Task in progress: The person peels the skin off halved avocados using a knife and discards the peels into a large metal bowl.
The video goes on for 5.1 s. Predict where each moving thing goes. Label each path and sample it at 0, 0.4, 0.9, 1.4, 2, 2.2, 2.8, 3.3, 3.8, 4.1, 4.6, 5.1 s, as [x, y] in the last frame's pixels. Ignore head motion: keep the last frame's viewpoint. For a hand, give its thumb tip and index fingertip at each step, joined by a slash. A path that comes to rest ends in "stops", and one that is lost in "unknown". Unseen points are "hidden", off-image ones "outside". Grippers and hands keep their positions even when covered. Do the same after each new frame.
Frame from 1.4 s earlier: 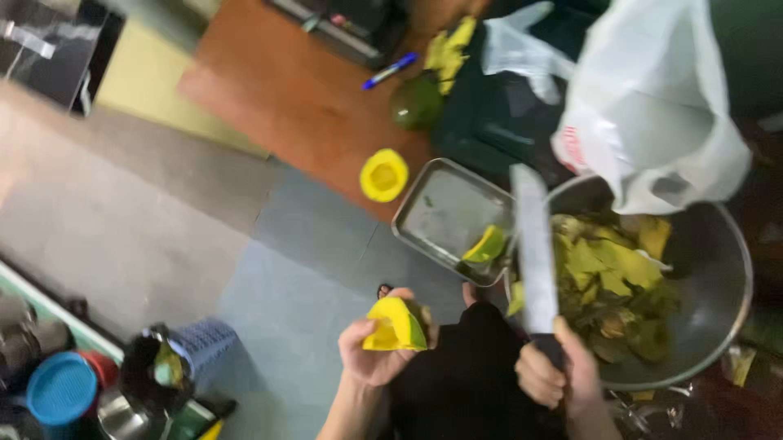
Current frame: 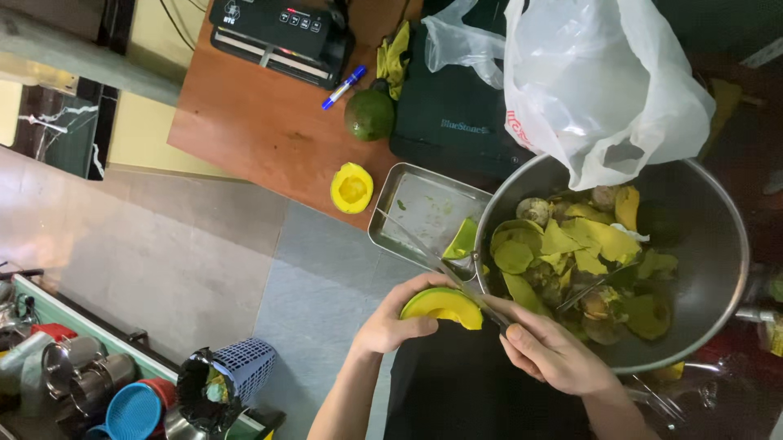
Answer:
large kitchen knife: [455, 279] [453, 281] [453, 280] [428, 310] [384, 327] [378, 332] [418, 322] [558, 279] [474, 300] [452, 296] [445, 294] [456, 297]
avocado wedge: [442, 307] [438, 314] [434, 318] [416, 323] [372, 347] [368, 354] [397, 362] [394, 343] [432, 325] [430, 323] [426, 326] [429, 329]
left hand: [436, 324]/[454, 287] [430, 334]/[454, 293] [423, 340]/[447, 288] [409, 345]/[428, 307] [367, 368]/[386, 330] [362, 374]/[379, 341] [384, 380]/[409, 348] [381, 353]/[405, 326] [417, 336]/[439, 304] [415, 336]/[440, 301] [411, 339]/[433, 304] [409, 335]/[436, 308]
right hand: [507, 329]/[473, 295] [502, 331]/[471, 301] [501, 334]/[469, 304] [480, 352]/[454, 316] [433, 367]/[417, 330] [429, 372]/[413, 334] [461, 382]/[445, 343] [555, 353]/[569, 317] [495, 378]/[468, 330] [483, 377]/[459, 327] [476, 371]/[460, 324] [486, 373]/[454, 334]

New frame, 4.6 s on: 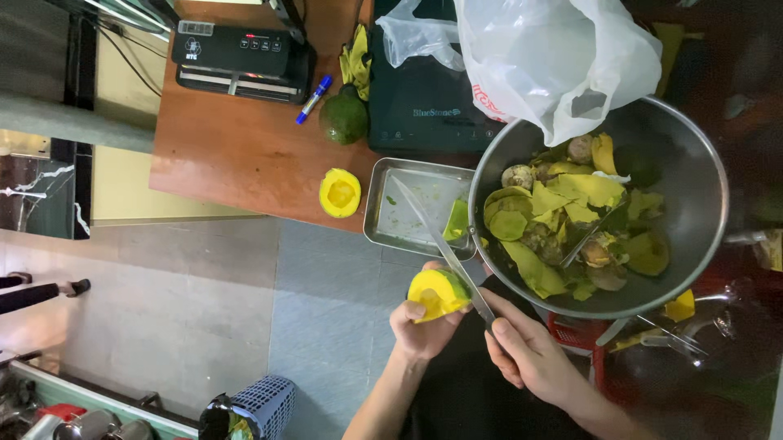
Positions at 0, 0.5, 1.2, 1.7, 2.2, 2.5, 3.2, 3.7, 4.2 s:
large kitchen knife: [450, 258] [461, 258] [463, 266] [449, 275] [455, 276] [463, 278] [488, 275] [587, 210] [624, 175]
avocado wedge: [438, 295] [441, 296] [458, 299] [455, 305] [448, 313] [441, 319] [441, 316] [417, 219] [431, 215]
left hand: [426, 310]/[440, 273] [423, 305]/[444, 274] [447, 297]/[465, 284] [438, 282]/[460, 281] [432, 292]/[456, 294] [429, 299]/[454, 303] [429, 300]/[478, 297] [428, 201]/[423, 200] [417, 200]/[394, 196]
right hand: [495, 323]/[470, 285] [505, 320]/[466, 295] [503, 326]/[472, 296] [493, 326]/[472, 286] [497, 324]/[477, 294] [503, 325]/[479, 296] [524, 323]/[499, 292] [596, 257]/[596, 229] [626, 242]/[636, 215]

